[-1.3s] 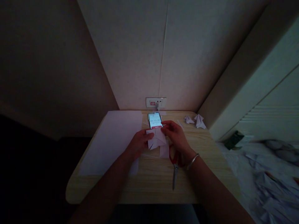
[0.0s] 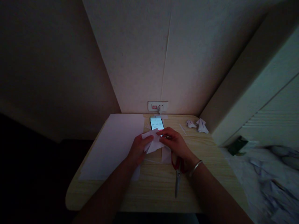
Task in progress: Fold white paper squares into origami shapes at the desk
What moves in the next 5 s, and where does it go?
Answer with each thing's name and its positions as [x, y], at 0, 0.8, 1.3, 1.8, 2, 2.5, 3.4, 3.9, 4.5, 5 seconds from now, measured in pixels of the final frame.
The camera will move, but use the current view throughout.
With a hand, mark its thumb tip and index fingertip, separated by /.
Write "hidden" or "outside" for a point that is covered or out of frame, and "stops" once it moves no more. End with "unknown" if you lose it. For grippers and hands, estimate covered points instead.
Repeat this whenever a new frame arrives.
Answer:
partly folded white origami paper: [153, 141] [155, 141] [155, 142] [155, 143] [155, 144] [156, 144] [157, 146] [158, 147] [147, 136] [157, 131]
left hand: [155, 136]/[155, 134] [155, 136]/[153, 133] [157, 137]/[154, 135] [156, 137]/[155, 133] [157, 138]/[155, 133] [161, 142]/[156, 131] [160, 142]/[154, 133] [160, 143]/[155, 134] [148, 132]/[142, 128] [153, 135]/[146, 130]
right hand: [160, 139]/[158, 135] [160, 135]/[161, 137] [159, 134]/[162, 138] [159, 134]/[160, 134] [160, 133]/[159, 135] [161, 132]/[161, 136] [157, 137]/[159, 140] [158, 137]/[158, 140] [153, 138]/[153, 138] [161, 135]/[159, 133]

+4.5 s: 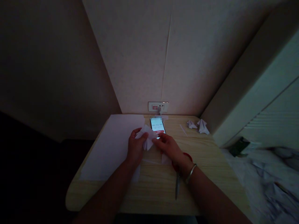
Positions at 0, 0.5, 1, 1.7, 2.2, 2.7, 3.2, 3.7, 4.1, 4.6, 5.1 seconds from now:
partly folded white origami paper: [147, 136] [157, 131] [153, 132] [156, 131] stops
left hand: [148, 133]/[142, 129] [153, 135]/[146, 131] [149, 133]/[149, 129] [157, 140]/[151, 125] [156, 138]/[152, 129] [155, 137]/[151, 130] [154, 137]/[148, 135] [150, 135]/[148, 135] [148, 136]/[147, 133] [154, 137]/[147, 134] [151, 136]/[146, 134]
right hand: [153, 138]/[153, 138] [162, 135]/[159, 134] [156, 145]/[153, 138] [159, 135]/[161, 138] [160, 135]/[162, 137] [161, 134]/[163, 138] [158, 137]/[160, 137] [160, 134]/[162, 137] [161, 134]/[163, 137] [160, 134]/[164, 136] [162, 133]/[170, 124]

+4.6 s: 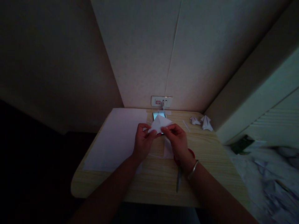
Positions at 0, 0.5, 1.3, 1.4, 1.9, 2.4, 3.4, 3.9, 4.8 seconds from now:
partly folded white origami paper: [159, 124] [159, 124] [155, 121] [156, 121] [161, 125] [161, 124] [158, 134] [153, 136] [152, 138]
left hand: [157, 131]/[149, 128] [154, 130]/[149, 128] [154, 128]/[152, 130] [155, 129]/[154, 129] [159, 131]/[159, 131] [156, 129]/[156, 131] [152, 127]/[151, 123] [149, 125]/[150, 127] [149, 125]/[149, 128]
right hand: [163, 129]/[167, 131] [165, 128]/[173, 119] [170, 126]/[171, 127] [161, 131]/[161, 132] [161, 130]/[161, 135] [165, 127]/[160, 135] [160, 132]/[161, 131] [160, 140]/[152, 134] [159, 134]/[155, 134]

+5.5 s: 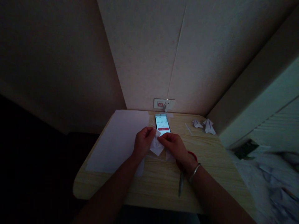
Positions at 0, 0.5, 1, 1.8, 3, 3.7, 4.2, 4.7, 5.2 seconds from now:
left hand: [156, 130]/[156, 132] [155, 129]/[155, 131] [156, 130]/[155, 132] [157, 132]/[158, 136] [159, 134]/[160, 139] [154, 130]/[156, 133] [154, 130]/[155, 132] [154, 129]/[153, 131] [156, 130]/[153, 130]

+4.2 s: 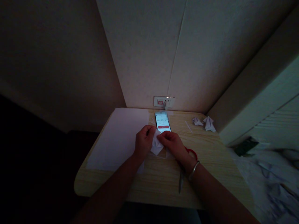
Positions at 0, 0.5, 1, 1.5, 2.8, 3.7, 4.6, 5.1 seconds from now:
partly folded white origami paper: [156, 142] [156, 141] [156, 138] [154, 134] [151, 132] [153, 129] [160, 128] [162, 126]
left hand: [154, 128]/[155, 130] [154, 127]/[154, 129] [156, 128]/[153, 127] [157, 128]/[154, 128] [156, 129]/[155, 129] [156, 129]/[156, 130] [161, 134]/[154, 123] [161, 132]/[154, 124]
right hand: [157, 136]/[160, 141] [157, 136]/[161, 143] [158, 135]/[164, 142] [160, 133]/[163, 139] [161, 134]/[160, 133] [159, 142]/[156, 137] [163, 131]/[164, 132] [166, 129]/[167, 131]

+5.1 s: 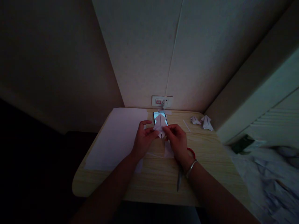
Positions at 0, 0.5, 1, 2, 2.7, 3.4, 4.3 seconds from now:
left hand: [159, 131]/[152, 124] [158, 131]/[155, 131] [158, 131]/[154, 132] [159, 132]/[156, 128] [158, 131]/[152, 131] [155, 129]/[151, 124] [156, 128]/[153, 128]

